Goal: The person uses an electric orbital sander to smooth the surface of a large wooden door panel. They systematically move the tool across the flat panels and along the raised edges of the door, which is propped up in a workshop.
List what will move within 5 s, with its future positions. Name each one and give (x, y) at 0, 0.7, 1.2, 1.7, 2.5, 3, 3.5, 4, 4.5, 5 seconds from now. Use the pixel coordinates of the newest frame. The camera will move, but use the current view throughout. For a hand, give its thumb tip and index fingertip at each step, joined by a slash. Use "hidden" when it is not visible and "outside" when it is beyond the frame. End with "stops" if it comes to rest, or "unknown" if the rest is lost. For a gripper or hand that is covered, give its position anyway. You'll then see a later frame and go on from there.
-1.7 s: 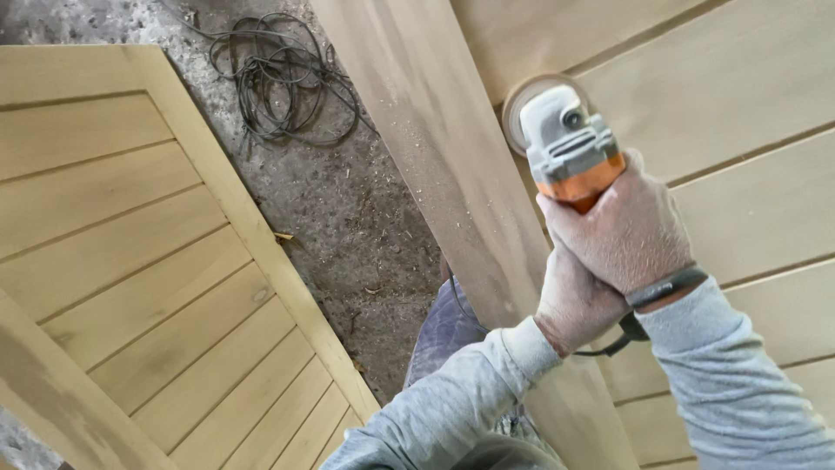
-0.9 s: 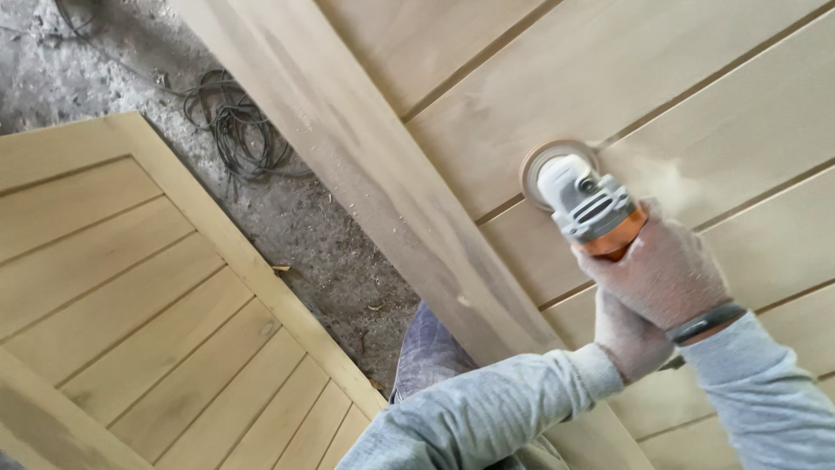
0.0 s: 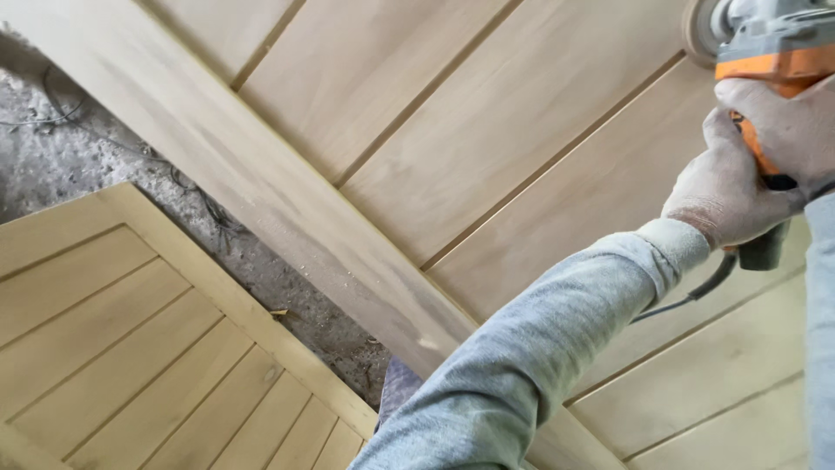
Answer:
orange and grey electric sander: (775, 65) (521, 277) (629, 251) (780, 97) (530, 268) (664, 226) (592, 215) (646, 205) (828, 88) (655, 183)
left hand: (808, 194)/(718, 130) (594, 345)/(584, 311) (690, 311)/(703, 297) (833, 203)/(751, 175) (643, 329)/(632, 300) (776, 309)/(756, 282) (686, 296)/(667, 264) (756, 287)/(735, 260) outside/(762, 159) (721, 278)/(660, 218)
right hand: (720, 94)/(731, 69) (507, 302)/(548, 277) (597, 277)/(650, 247) (702, 137)/(732, 99) (524, 298)/(558, 260) (634, 258)/(689, 223) (569, 244)/(604, 218) (624, 231)/(671, 195) (763, 108)/(779, 80) (612, 206)/(650, 177)

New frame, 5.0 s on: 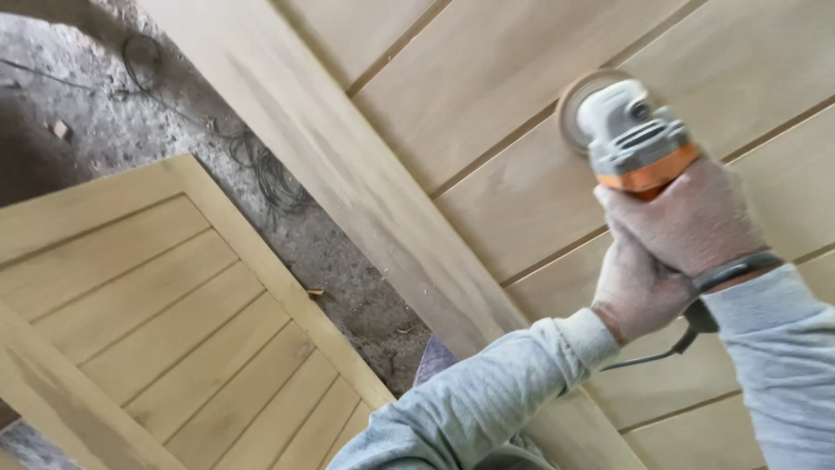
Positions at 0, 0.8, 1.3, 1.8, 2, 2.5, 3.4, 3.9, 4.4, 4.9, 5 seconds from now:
orange and grey electric sander: (648, 168) (618, 209) (795, 109) (646, 194) (542, 235) (621, 236) (830, 36) (632, 204) (663, 143) (790, 62) (736, 98)
left hand: (718, 264)/(657, 205) (725, 287)/(708, 262) outside/(774, 181) (724, 291)/(685, 250) (632, 318)/(610, 276) (718, 330)/(706, 310) outside/(760, 110) (706, 289)/(694, 273) (750, 229)/(730, 212) (821, 180)/(749, 134) (789, 204)/(743, 170)
right hand: (603, 191)/(643, 162) (588, 232)/(640, 195) (730, 138)/(750, 101) (605, 214)/(636, 196) (522, 264)/(566, 235) (604, 261)/(652, 235) (774, 74)/(816, 73) (605, 218)/(644, 216) (641, 170)/(679, 150) (736, 92)/(778, 91) (693, 124)/(724, 119)

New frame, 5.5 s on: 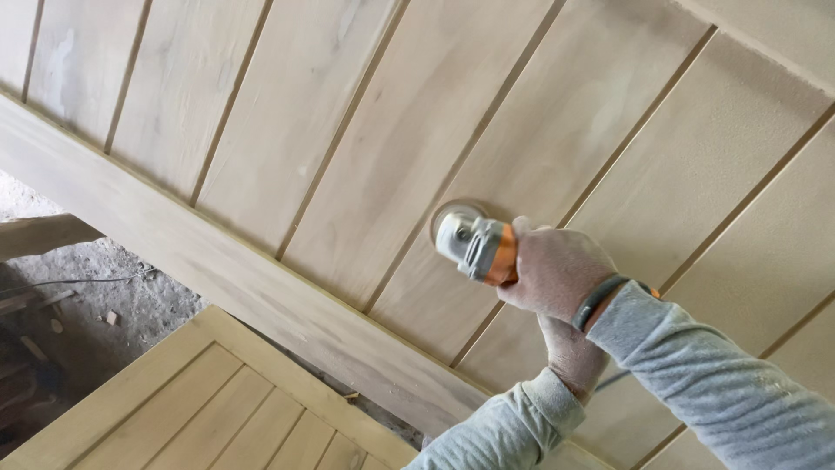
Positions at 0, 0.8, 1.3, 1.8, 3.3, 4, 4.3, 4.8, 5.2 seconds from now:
orange and grey electric sander: (501, 255) outside outside (536, 143) (647, 52) outside (523, 114) (569, 90) outside
left hand: (617, 299)/(585, 274) (671, 90)/(593, 67) (654, 54)/(570, 40) (633, 204)/(578, 179) (703, 168)/(636, 113) (635, 90)/(564, 46) (621, 183)/(568, 146) (651, 179)/(595, 132) (651, 101)/(578, 63)
right hand: (504, 281)/(527, 246) (571, 42)/(606, 30) (538, 15)/outside (518, 178)/(550, 151) (607, 79)/(649, 70) (520, 30)/(563, 9) (507, 150)/(532, 135) (539, 123)/(569, 103) (539, 41)/(573, 20)

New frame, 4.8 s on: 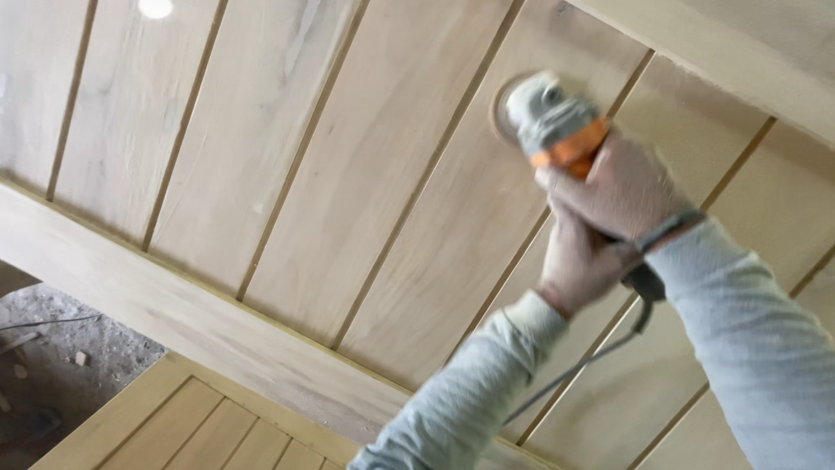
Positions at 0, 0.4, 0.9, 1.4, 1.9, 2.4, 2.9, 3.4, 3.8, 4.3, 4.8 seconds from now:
orange and grey electric sander: (571, 145) (577, 59) (588, 154) (522, 270) (581, 159) (600, 34) (541, 203) (496, 336) (627, 188) (613, 24) (647, 39)
left hand: (650, 238)/(596, 186) (652, 165)/(581, 120) (671, 239)/(614, 200) (611, 327)/(590, 305) (681, 217)/(670, 227) (691, 117)/(610, 98) (637, 268)/(610, 246) (613, 383)/(591, 356) (742, 247)/(731, 242) (704, 85)/(632, 80) (724, 120)/(649, 98)
right hand: (542, 175)/(571, 157) (545, 99)/(577, 79) (560, 183)/(588, 163) (509, 296)/(538, 271) (558, 188)/(596, 159) (575, 79)/(613, 56) (523, 229)/(560, 203) (500, 360)/(516, 318) (606, 213)/(643, 179) (587, 60)/(620, 36) (616, 74)/(654, 55)

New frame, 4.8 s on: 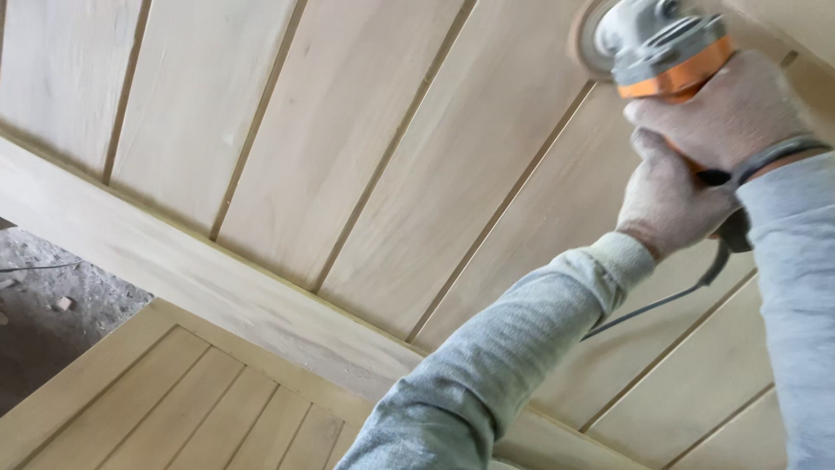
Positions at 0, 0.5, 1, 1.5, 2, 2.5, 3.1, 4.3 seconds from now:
orange and grey electric sander: (677, 74) (566, 273) (468, 330) (528, 272) (501, 359) (593, 418) (503, 377) (463, 351)
left hand: (750, 184)/(668, 139) (652, 352)/(638, 332) (578, 394)/(551, 361) (621, 354)/(563, 296) (612, 423)/(582, 383) (651, 459)/(656, 431) (587, 460)/(518, 386) (551, 418)/(518, 366)
right hand: (636, 112)/(682, 92) (542, 297)/(584, 269) (465, 364)/(491, 330) (493, 302)/(522, 267) (487, 388)/(518, 348) (562, 436)/(596, 396) (466, 413)/(485, 367) (445, 380)/(474, 340)

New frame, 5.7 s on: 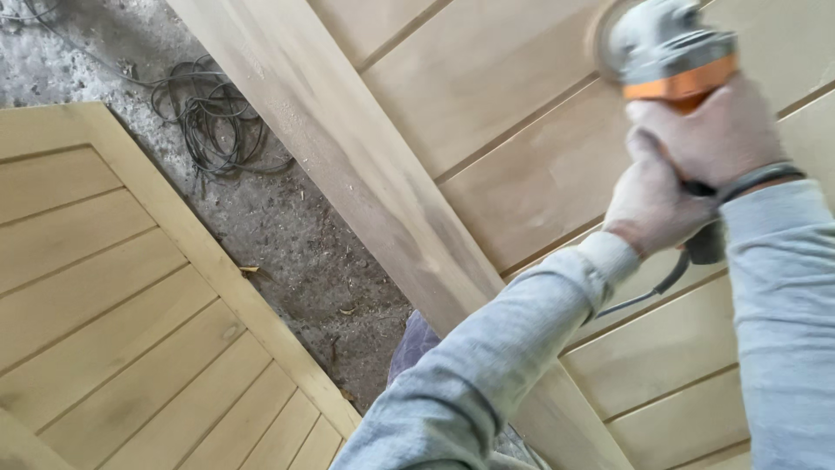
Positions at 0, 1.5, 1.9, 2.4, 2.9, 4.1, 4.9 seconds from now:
orange and grey electric sander: (681, 82) (581, 239) (518, 222) (501, 268) (526, 319) (626, 258) (709, 237)
left hand: (733, 192)/(650, 142) (627, 333)/(565, 273) (585, 321)/(549, 261) (570, 349)/(547, 290) (599, 395)/(582, 347) (687, 346)/(670, 325) (797, 334)/(778, 303)
right hand: (633, 115)/(666, 97) (533, 258)/(567, 232) (483, 248)/(530, 220) (469, 283)/(517, 256) (497, 334)/(537, 307) (591, 272)/(634, 252) (671, 264)/(731, 242)

